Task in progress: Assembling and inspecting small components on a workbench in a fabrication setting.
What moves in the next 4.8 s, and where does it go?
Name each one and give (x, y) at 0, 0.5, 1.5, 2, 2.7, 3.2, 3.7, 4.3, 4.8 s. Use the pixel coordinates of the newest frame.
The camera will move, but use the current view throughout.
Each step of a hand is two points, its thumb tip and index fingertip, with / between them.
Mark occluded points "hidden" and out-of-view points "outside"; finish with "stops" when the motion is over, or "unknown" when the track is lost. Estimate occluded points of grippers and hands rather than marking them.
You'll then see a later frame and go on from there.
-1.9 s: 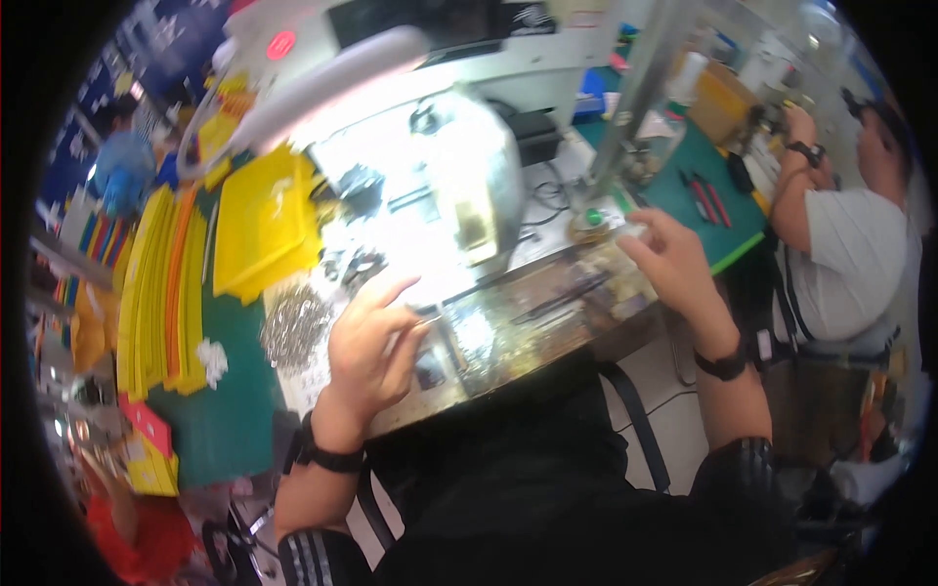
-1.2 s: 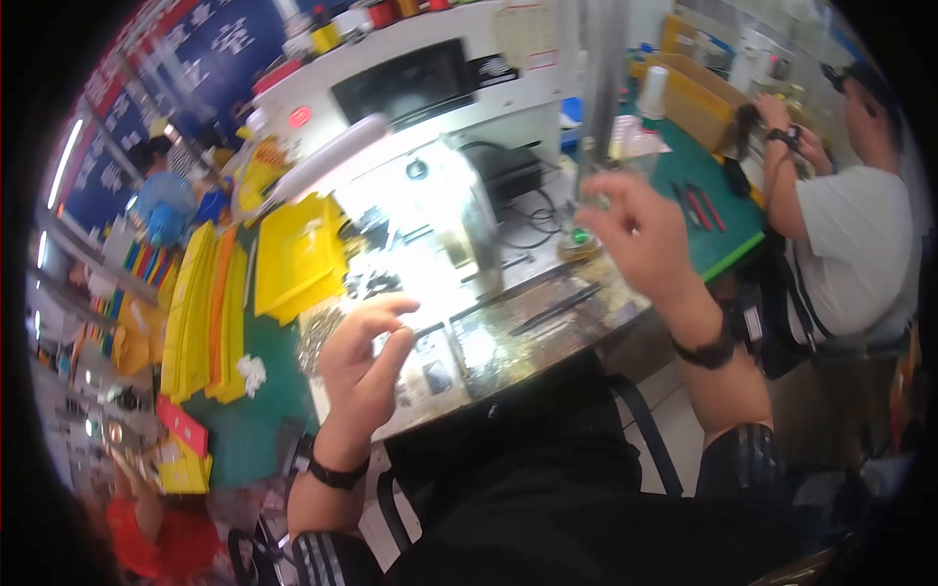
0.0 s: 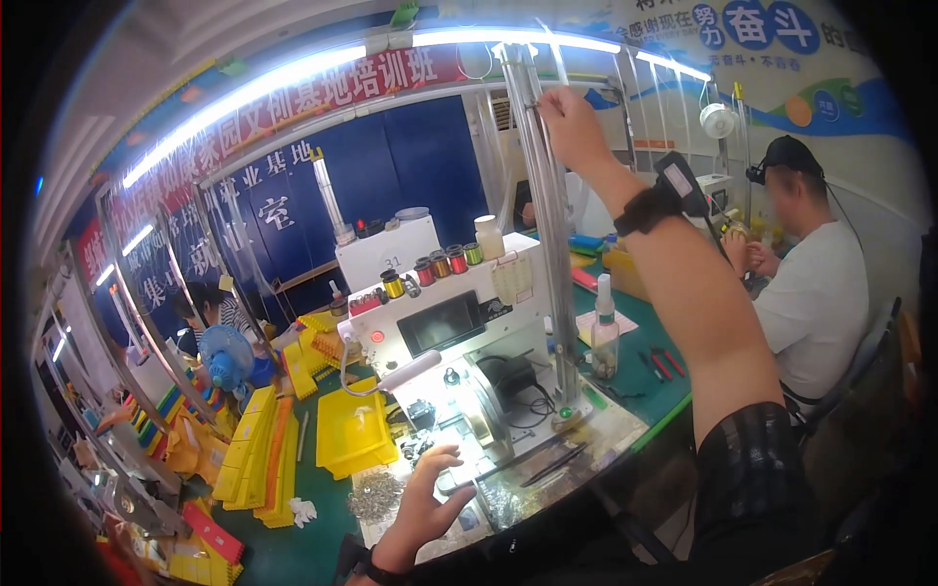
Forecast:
left hand: (468, 483)/(459, 475) (502, 486)/(506, 465) (501, 526)/(510, 524) (473, 544)/(481, 545) (477, 418)/(478, 406) (333, 507)/(343, 508) (365, 537)/(366, 533) (361, 538)/(363, 534) (414, 531)/(409, 521)
right hand: (542, 104)/(544, 108) (509, 498)/(501, 498) (565, 382)/(562, 390) (567, 393)/(569, 392) (495, 410)/(495, 416) (523, 464)/(520, 456) (412, 546)/(405, 517) (417, 532)/(412, 518) (437, 517)/(436, 512)

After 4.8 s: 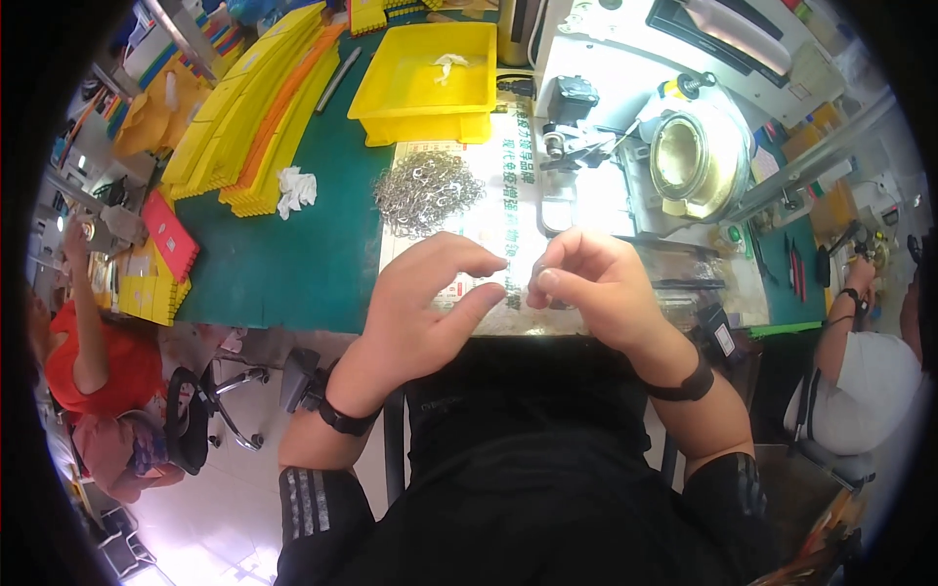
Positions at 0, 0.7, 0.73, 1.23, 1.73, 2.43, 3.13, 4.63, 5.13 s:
left hand: (492, 289)/(491, 268) (540, 156)/(542, 158) (530, 147)/(534, 150) (523, 176)/(521, 164) (541, 181)/(521, 182) (600, 226)/(608, 195) (466, 159)/(474, 154) (590, 135)/(607, 139) (584, 236)/(610, 237)
right hand: (543, 280)/(542, 269) (580, 184)/(584, 163) (580, 180)/(586, 155) (589, 163)/(589, 152) (585, 168)/(580, 151) (705, 248)/(690, 242) (769, 196)/(756, 198) (590, 138)/(581, 151) (603, 218)/(594, 220)

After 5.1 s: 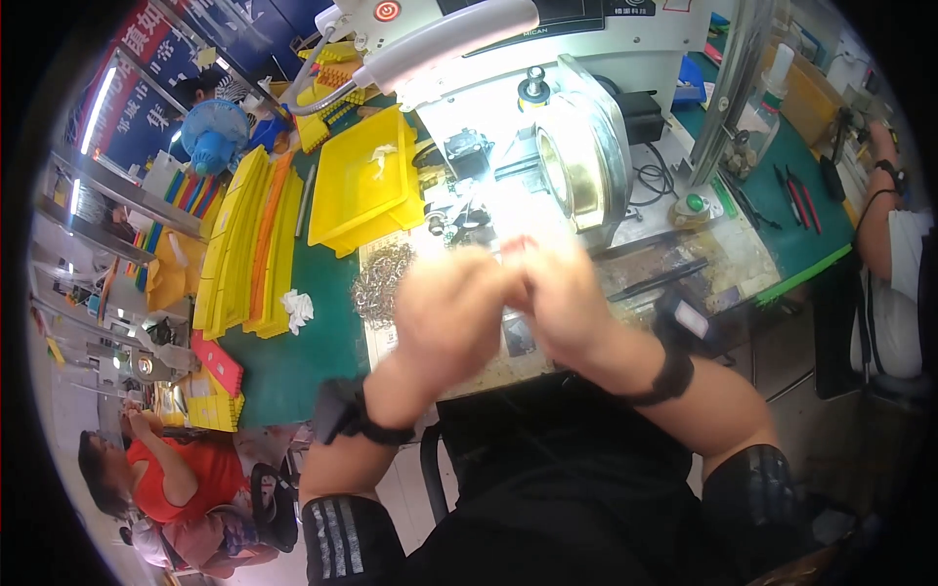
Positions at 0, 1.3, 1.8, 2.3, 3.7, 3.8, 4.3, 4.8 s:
thin wooden stick: hidden hidden hidden hidden hidden (586, 295) (621, 281) hidden
left hand: (499, 288)/(515, 283) (465, 263)/(445, 242) (404, 222)/(400, 202) (486, 179)/(498, 178) (503, 293)/(502, 289) (499, 294)/(501, 290) (504, 297)/(501, 294) (507, 299)/(504, 294)
right hand: (509, 265)/(503, 270) (490, 216)/(487, 215) (504, 236)/(505, 252) (489, 184)/(486, 193) (552, 299)/(538, 282) (562, 288)/(551, 267) (587, 258)/(574, 245) (556, 312)/(544, 276)

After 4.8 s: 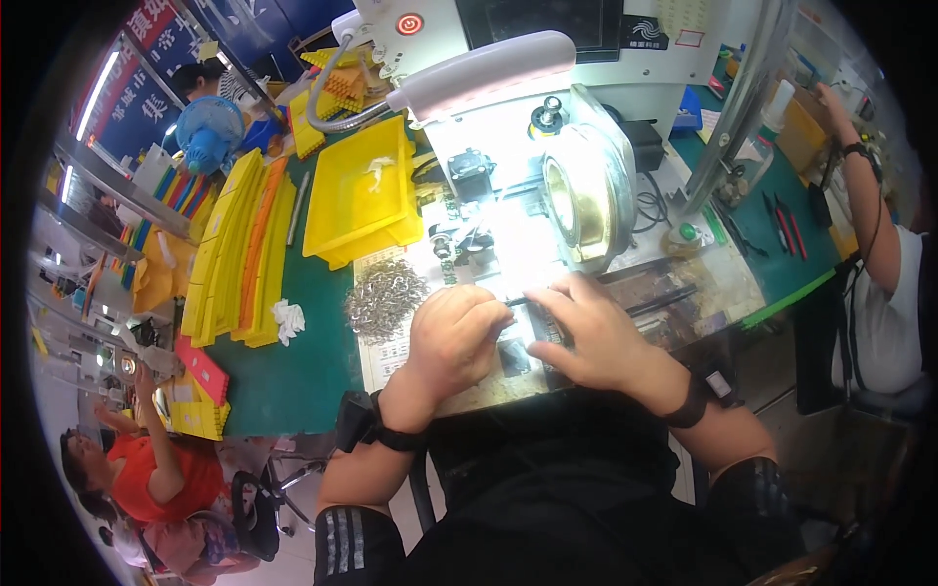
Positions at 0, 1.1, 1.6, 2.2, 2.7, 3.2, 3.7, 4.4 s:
left hand: (504, 320)/(503, 316) (458, 331)/(474, 328) (399, 254)/(396, 252) (424, 280)/(421, 255) (417, 276)/(410, 271) (410, 275)/(394, 286) (410, 276)/(397, 289) (400, 274)/(386, 284)
right hand: (552, 334)/(541, 299) (655, 269)/(677, 220) (663, 265)/(677, 225) stops

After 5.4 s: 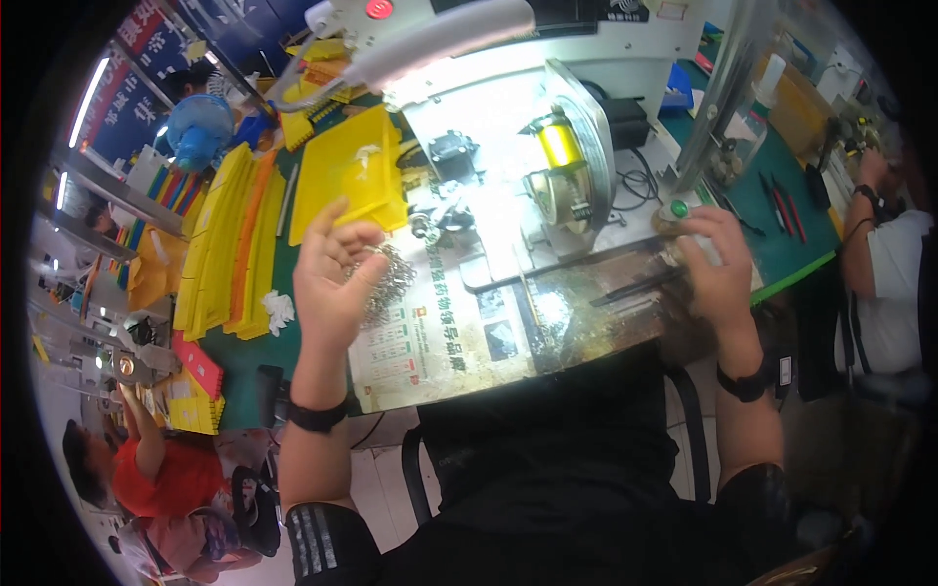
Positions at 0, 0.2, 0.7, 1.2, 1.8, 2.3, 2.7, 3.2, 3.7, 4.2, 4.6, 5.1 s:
dark metal tweezers: (638, 287) (618, 289) (589, 301) (486, 233) (475, 219) (526, 280) (590, 290) (603, 289) (617, 289) (633, 288) stops
left hand: (365, 243)/(373, 222) (382, 223)/(397, 199) (375, 199)/(391, 204) (437, 261)/(445, 263) (444, 264)/(447, 267) (327, 179)/(339, 179) (326, 158)/(320, 156) (351, 207)/(341, 183) (454, 239)/(440, 247) (413, 259)/(414, 246) (486, 256)/(478, 250) (490, 257)/(483, 254)
right hand: (685, 241)/(689, 221) (635, 289)/(633, 273) (603, 301)/(601, 303) (496, 229)/(484, 271) (491, 212)/(477, 251) (534, 277)/(522, 313) (604, 308)/(598, 278) (546, 345)/(530, 300) (475, 195)/(473, 197) (504, 259)/(497, 266) (509, 246)/(501, 257) (518, 253)/(520, 244)

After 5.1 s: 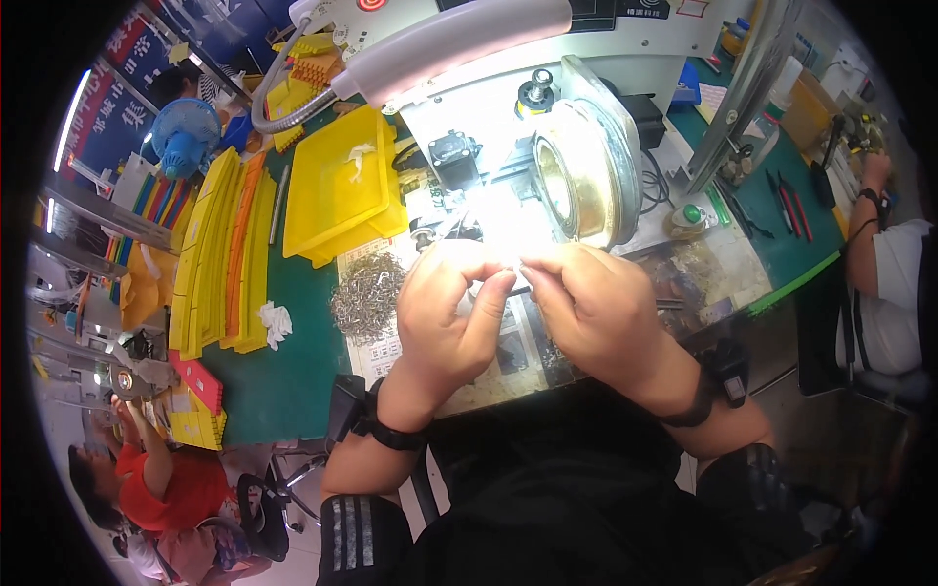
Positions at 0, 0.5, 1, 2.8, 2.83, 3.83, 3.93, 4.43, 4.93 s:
dark metal tweezers: (667, 305) (667, 305) (667, 305) (667, 305) (667, 305) (667, 305) (639, 301) (668, 263) (609, 238)
small white glue bottle: (783, 84) (783, 84) (780, 82) (822, 179) (830, 172) (786, 82) (786, 82) hidden hidden
small metal fishhook: (517, 268) (495, 274) (495, 272) (522, 275) (522, 278) (513, 271) (516, 272) (518, 273) (524, 278)
right hand: (533, 273)/(535, 264) (553, 299)/(552, 273) (773, 73)/(782, 78) (847, 182)/(834, 162) (848, 172)/(837, 158) (690, 283)/(690, 265) (679, 303)/(680, 287) (716, 243)/(705, 231) (705, 254)/(689, 229)

